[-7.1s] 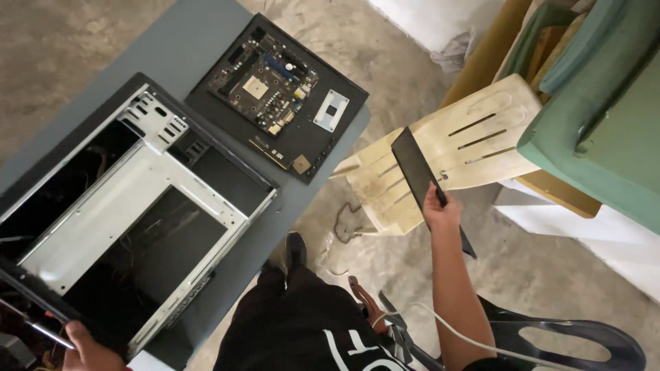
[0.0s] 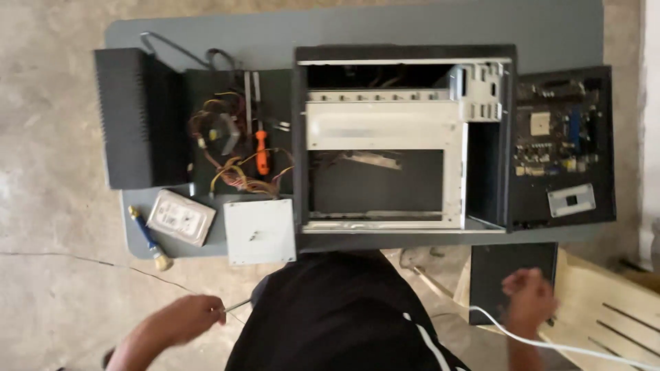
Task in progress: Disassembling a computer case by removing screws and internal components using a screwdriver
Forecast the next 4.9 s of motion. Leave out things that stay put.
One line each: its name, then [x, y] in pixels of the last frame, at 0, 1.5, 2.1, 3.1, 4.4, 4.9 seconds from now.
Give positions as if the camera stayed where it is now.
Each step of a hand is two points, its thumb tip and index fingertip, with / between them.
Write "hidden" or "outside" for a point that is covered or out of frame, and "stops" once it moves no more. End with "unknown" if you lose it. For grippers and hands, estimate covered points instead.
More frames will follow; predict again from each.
orange-handled screwdriver: [229, 308] [261, 141] [255, 142] [238, 151] stops
thin metal bracket plate: [373, 160] [364, 185] [373, 205] [385, 225] hidden hidden
left hand: [216, 312]/[221, 324] [265, 168]/[256, 147] [257, 162]/[249, 146] [375, 233]/[373, 222] [377, 224]/[376, 219] [375, 231]/[380, 220]
right hand: [530, 270]/[514, 272] [385, 188]/[381, 179] [402, 214]/[391, 203] [410, 224]/[400, 214] [438, 215]/[456, 209] [445, 243]/[456, 230]

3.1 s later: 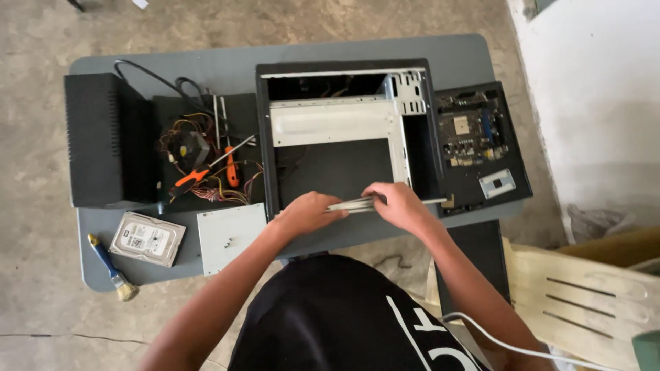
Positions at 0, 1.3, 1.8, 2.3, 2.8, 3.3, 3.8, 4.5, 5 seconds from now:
thin metal bracket plate: [353, 205] hidden hidden hidden [368, 202] [369, 198] hidden hidden hidden
right hand: [373, 201]/[363, 195] [395, 192]/[409, 189] [404, 215]/[412, 205] [403, 212]/[412, 202] [402, 211]/[410, 200] [404, 211]/[413, 200] [404, 214]/[413, 202] [403, 217]/[412, 203] [407, 216]/[414, 187]

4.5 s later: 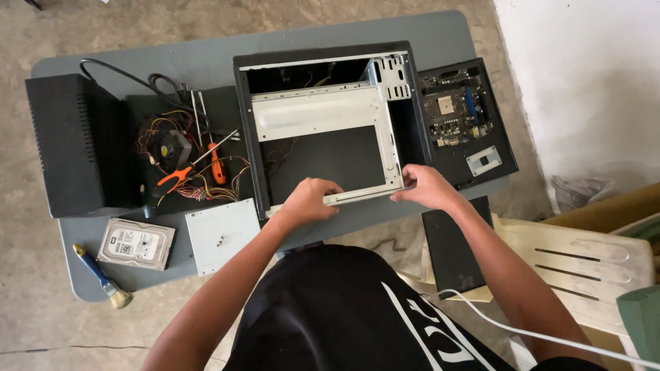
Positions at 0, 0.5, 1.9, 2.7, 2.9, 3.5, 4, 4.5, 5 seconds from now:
left hand: [338, 210]/[342, 195] [333, 212]/[338, 197] [326, 205]/[326, 201] [326, 208]/[325, 204] [329, 208]/[326, 205] [340, 211]/[332, 200] [336, 214]/[333, 200] [339, 213]/[337, 197] [354, 212]/[351, 191]
right hand: [394, 201]/[401, 186] [398, 200]/[402, 170] [395, 192]/[402, 161] [388, 192]/[401, 174] [387, 192]/[400, 174] [381, 196]/[401, 168] [383, 196]/[401, 166] [381, 196]/[401, 168] [378, 196]/[396, 167]

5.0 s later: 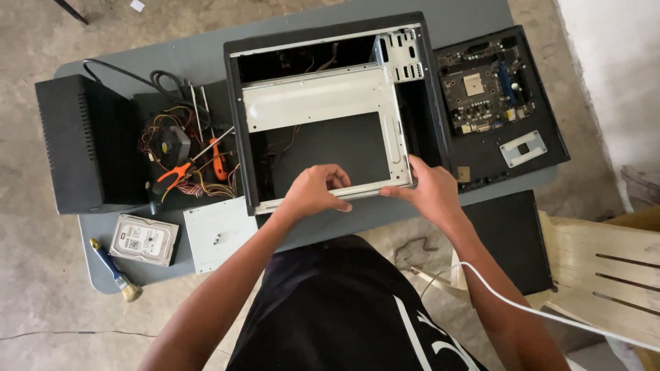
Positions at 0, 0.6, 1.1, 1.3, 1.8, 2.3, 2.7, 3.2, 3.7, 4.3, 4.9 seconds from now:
left hand: [349, 209]/[348, 185] [347, 209]/[345, 188] [353, 207]/[352, 185] [363, 204]/[360, 190] [356, 197]/[361, 189] [353, 195]/[365, 185] [372, 202]/[360, 188] [373, 202]/[362, 192] [375, 203]/[362, 194] [374, 204]/[360, 192] [368, 205]/[361, 190]
right hand: [377, 191]/[401, 158] [383, 189]/[410, 151] [382, 191]/[408, 150] [382, 191]/[406, 151] [381, 191]/[407, 152] [382, 194]/[407, 158] [387, 185]/[414, 140] [392, 185]/[414, 139] [396, 193]/[406, 140] [394, 193]/[400, 144] [388, 206]/[397, 140]

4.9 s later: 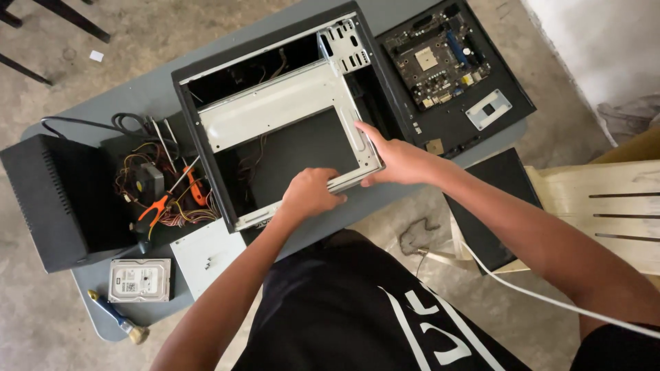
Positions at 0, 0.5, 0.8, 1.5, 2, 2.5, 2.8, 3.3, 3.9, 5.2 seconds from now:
left hand: [346, 198]/[338, 185] [340, 196]/[335, 189] [336, 197]/[335, 189] [322, 204]/[317, 195] [318, 208]/[309, 196] [323, 209]/[312, 199] [336, 205]/[328, 185] [350, 195]/[346, 180] [344, 199]/[341, 183] [346, 194]/[333, 189]
right hand: [361, 194]/[356, 128] [358, 186]/[355, 127] [360, 192]/[356, 127] [358, 191]/[354, 130] [358, 179]/[357, 125] [361, 188]/[357, 126] [361, 188]/[358, 126] [362, 161]/[359, 127] [363, 153]/[359, 125] [367, 157]/[364, 120]

